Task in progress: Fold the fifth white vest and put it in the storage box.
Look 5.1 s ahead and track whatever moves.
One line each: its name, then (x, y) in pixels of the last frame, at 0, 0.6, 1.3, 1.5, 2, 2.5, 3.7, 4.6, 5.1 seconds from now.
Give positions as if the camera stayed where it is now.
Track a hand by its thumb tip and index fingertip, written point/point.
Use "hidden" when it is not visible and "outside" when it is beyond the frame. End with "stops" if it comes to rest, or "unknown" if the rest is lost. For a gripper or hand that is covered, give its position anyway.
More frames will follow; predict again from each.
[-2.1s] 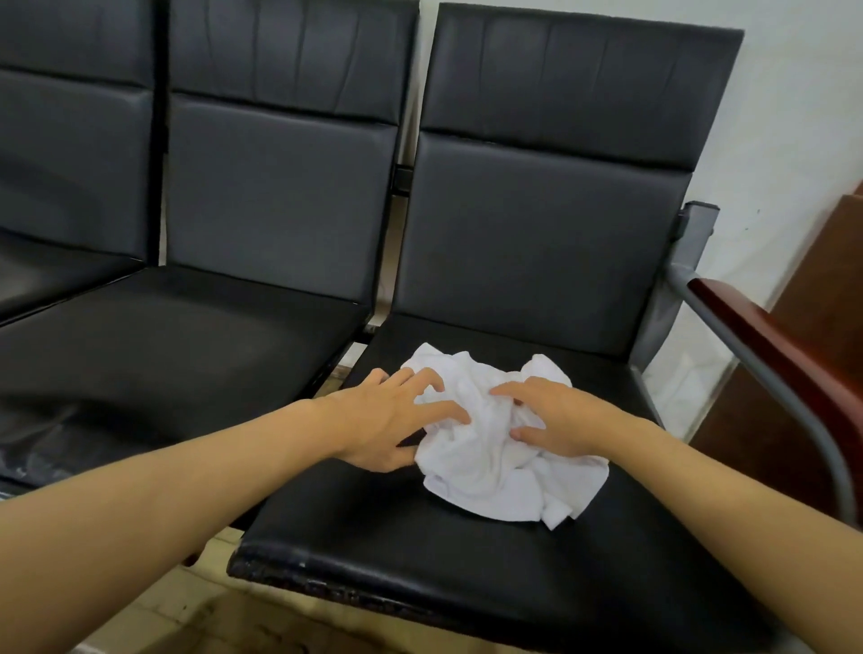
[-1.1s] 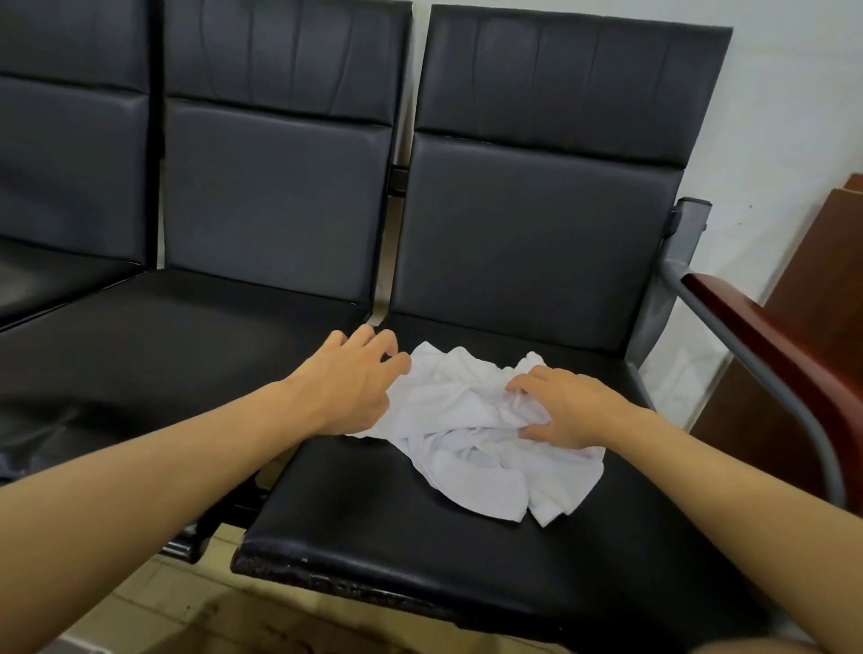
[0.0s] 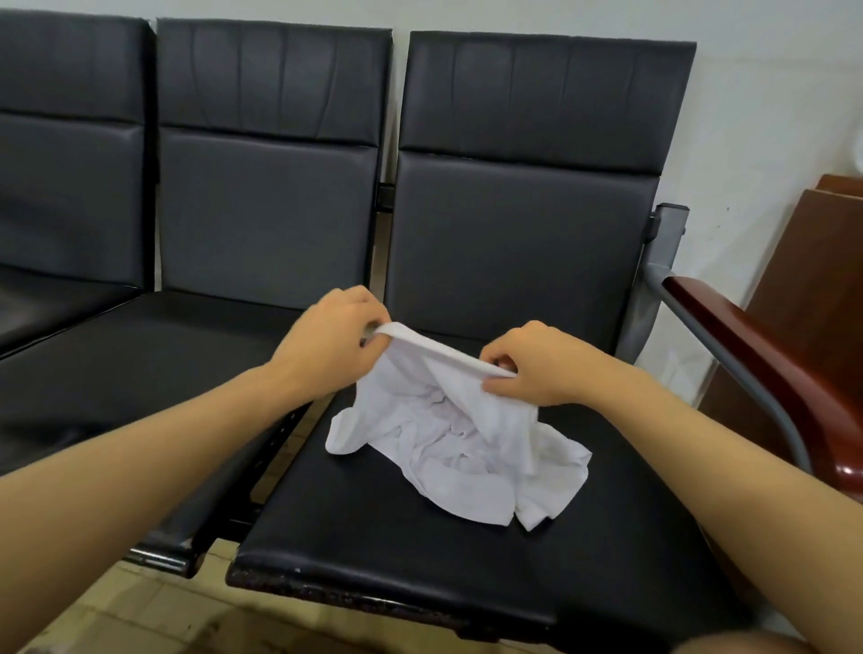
white vest: (458, 432) (432, 244) (453, 355) (461, 402) (460, 403) (489, 405) (476, 398) (453, 362) (449, 367)
left hand: (389, 331)/(388, 336) (300, 66)/(293, 73) (319, 187)/(283, 206) (396, 252)/(375, 275) (433, 302)/(417, 305) (407, 363)/(397, 364) (337, 288)/(350, 280) (331, 158)/(349, 130) (323, 160)/(327, 150)
right hand: (485, 385)/(483, 383) (593, 62)/(575, 55) (600, 169)/(591, 175) (543, 273)/(540, 273) (452, 259)/(448, 263) (485, 298)/(488, 310) (460, 301)/(460, 307) (463, 167)/(465, 161) (489, 201)/(476, 220)

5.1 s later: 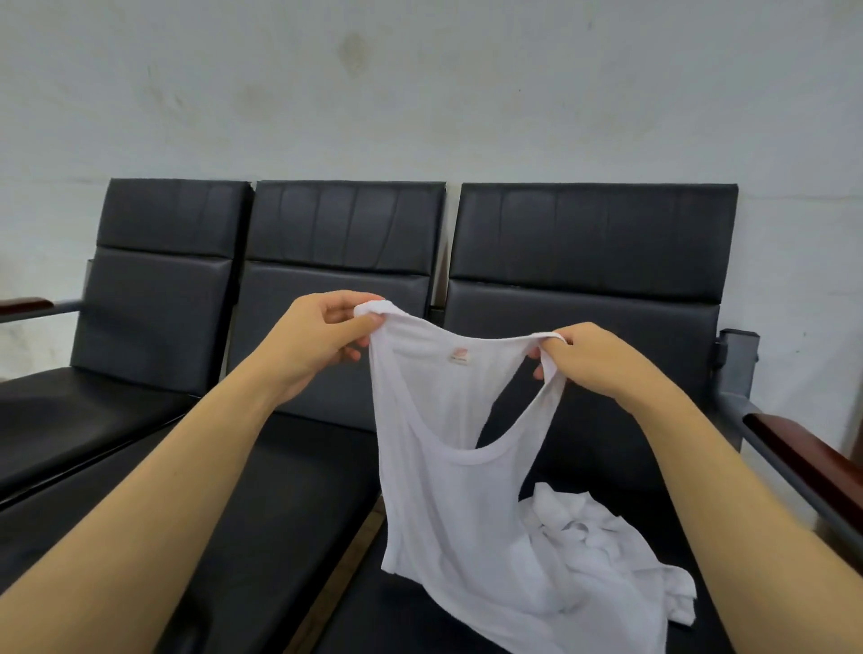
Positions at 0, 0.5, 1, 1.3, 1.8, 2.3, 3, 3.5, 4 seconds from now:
white vest: (506, 533) (505, 528) (494, 530) (494, 532) (490, 531) (493, 456) (458, 218) (556, 330) (493, 463)
left hand: (382, 315)/(386, 304) (385, 327)/(381, 338) (371, 343)/(375, 347) (378, 332)/(372, 348) (392, 332)/(392, 335) (368, 169)/(362, 200) unknown
right hand: (542, 344)/(528, 361) (553, 323)/(533, 318) (548, 309)/(535, 300) (548, 308)/(540, 302) (533, 304)/(520, 298) (564, 177)/(550, 186) outside outside (508, 212)/(485, 235)

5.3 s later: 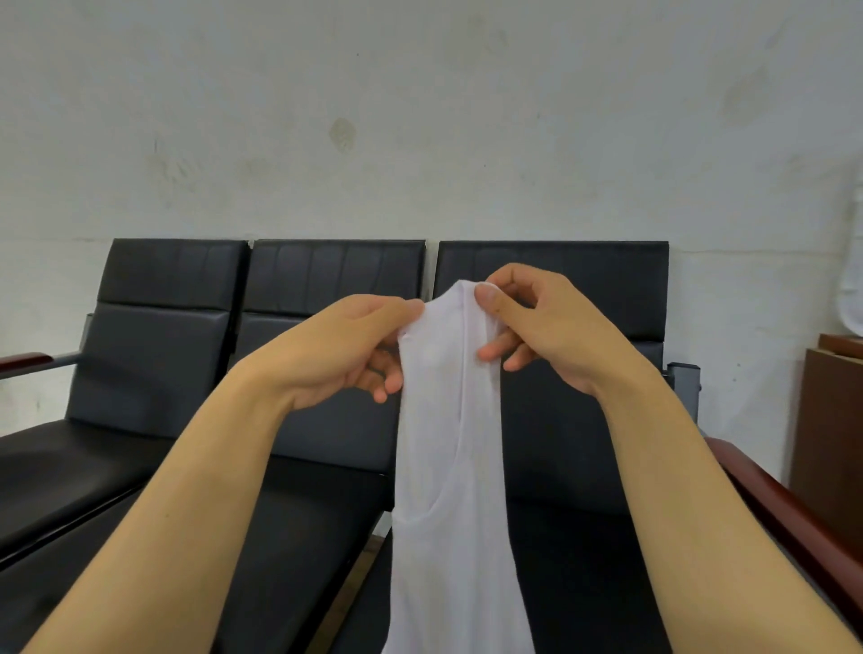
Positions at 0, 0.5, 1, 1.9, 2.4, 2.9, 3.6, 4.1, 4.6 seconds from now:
white vest: (452, 506) (497, 547) (510, 496) (461, 629) outside outside outside (444, 561) (479, 535)
left hand: (426, 311)/(426, 353) (509, 423)/(491, 411) (467, 379)/(484, 358) (433, 445)/(453, 460) (388, 479)/(388, 499) (373, 475)/(378, 492) (359, 457)/(365, 475) (327, 383)/(378, 406) (347, 439)/(371, 426)
right hand: (481, 292)/(476, 301) (507, 171)/(511, 184) (576, 66)/(577, 95) (487, 554)/(508, 616) (481, 628)/(481, 625) (508, 606)/(506, 572) (526, 578)/(523, 575) (512, 460)/(482, 462) (523, 350)/(502, 334)

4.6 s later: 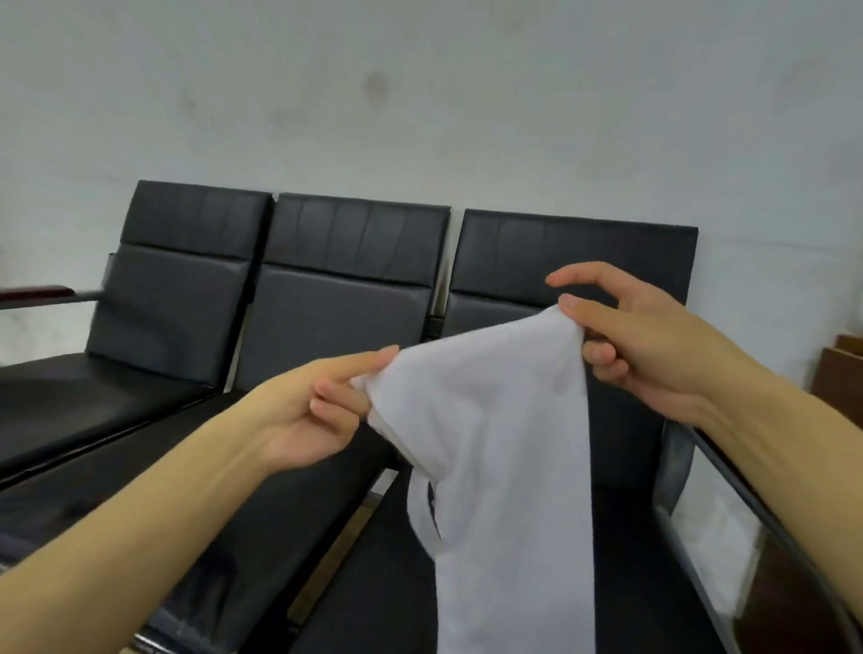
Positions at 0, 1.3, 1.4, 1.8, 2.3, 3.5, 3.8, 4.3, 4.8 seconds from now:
white vest: (502, 465) (481, 404) (498, 343) (544, 363) (551, 603) (543, 613) (548, 603) (545, 611) (539, 591)
left hand: (389, 361)/(403, 361) (449, 269)/(436, 270) (468, 216)/(453, 219) (486, 322)/(482, 323) (493, 604)/(483, 625) outside/(505, 627) (493, 594)/(486, 573) (492, 588)/(481, 557) (493, 626)/(503, 589)
right hand: (558, 300)/(539, 283) (582, 263)/(574, 275) (598, 215)/(592, 225) (628, 317)/(622, 336) (646, 615)/outside outside (626, 626)/(623, 639) (620, 637)/(624, 620) (606, 651)/(586, 624)

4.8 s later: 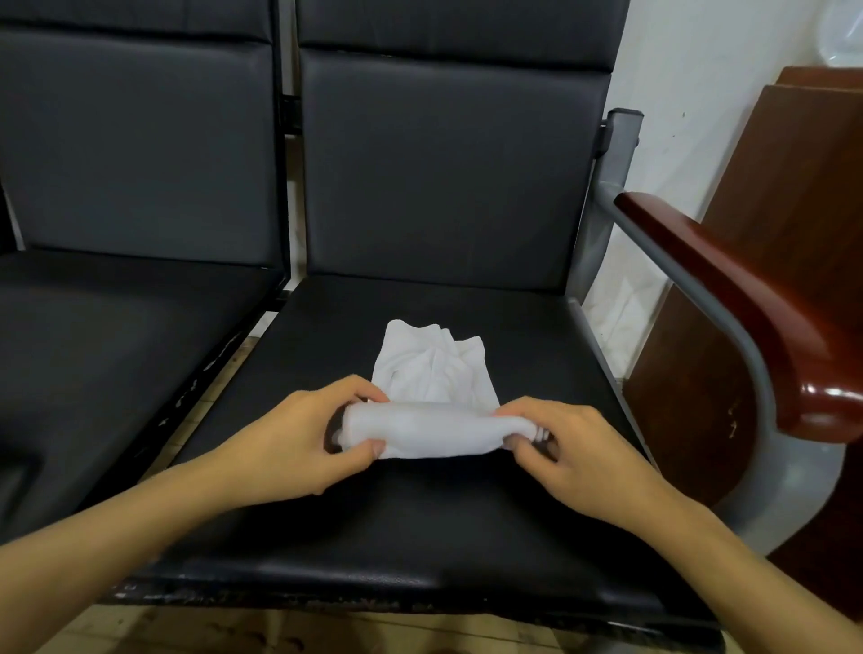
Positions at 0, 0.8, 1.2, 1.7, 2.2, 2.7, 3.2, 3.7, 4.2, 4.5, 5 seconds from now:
white vest: (434, 402) (424, 415) (419, 405) (426, 406) (426, 391) (419, 388) (410, 401) (395, 414) (387, 401) (389, 406) (365, 415)
left hand: (381, 447)/(391, 408) (366, 414)/(332, 382) (365, 447)/(356, 399) (327, 378)/(346, 365) (360, 372)/(362, 348) (368, 385)/(358, 390) (350, 404)/(331, 394) (339, 389)/(328, 390) (306, 392)/(295, 395) (330, 404)/(340, 345) (317, 445)/(333, 400)
right hand: (507, 441)/(486, 422) (498, 407)/(497, 374) (491, 426)/(477, 404) (495, 376)/(497, 391) (481, 366)/(486, 336) (477, 398)/(484, 397) (461, 399)/(472, 379) (409, 432)/(419, 384) (443, 411)/(450, 391) (437, 411)/(435, 382) (403, 422)/(375, 362)

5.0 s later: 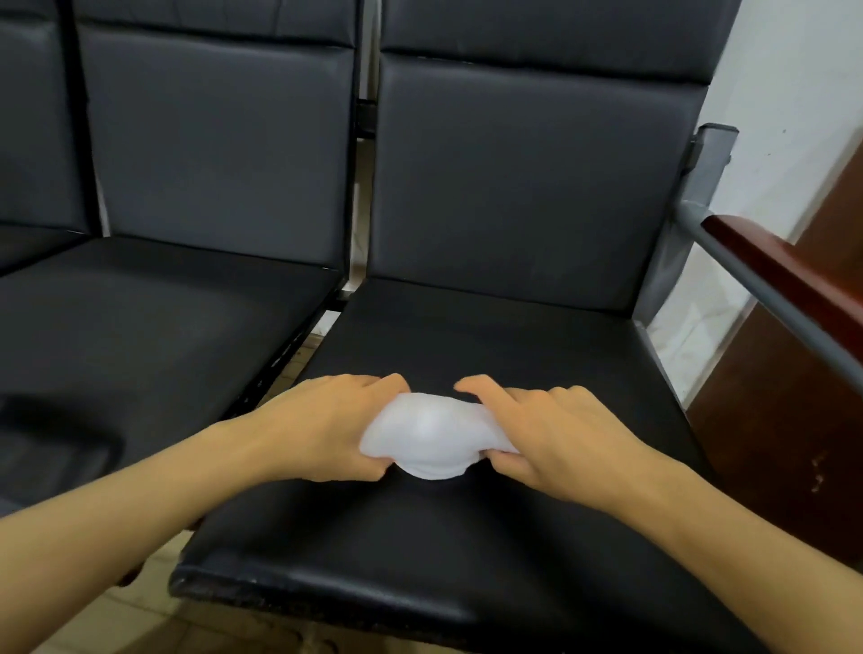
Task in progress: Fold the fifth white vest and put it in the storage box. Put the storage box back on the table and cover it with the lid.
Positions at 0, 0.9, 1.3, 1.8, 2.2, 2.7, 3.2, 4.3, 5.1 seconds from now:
white vest: (436, 433) outside outside outside outside outside stops
gray plastic storage box: hidden outside outside outside outside outside outside hidden (243, 153)
left hand: (384, 458)/(402, 413) outside outside outside outside unknown
right hand: (475, 445)/(450, 380) outside outside outside outside outside outside outside (501, 5)/(502, 14)

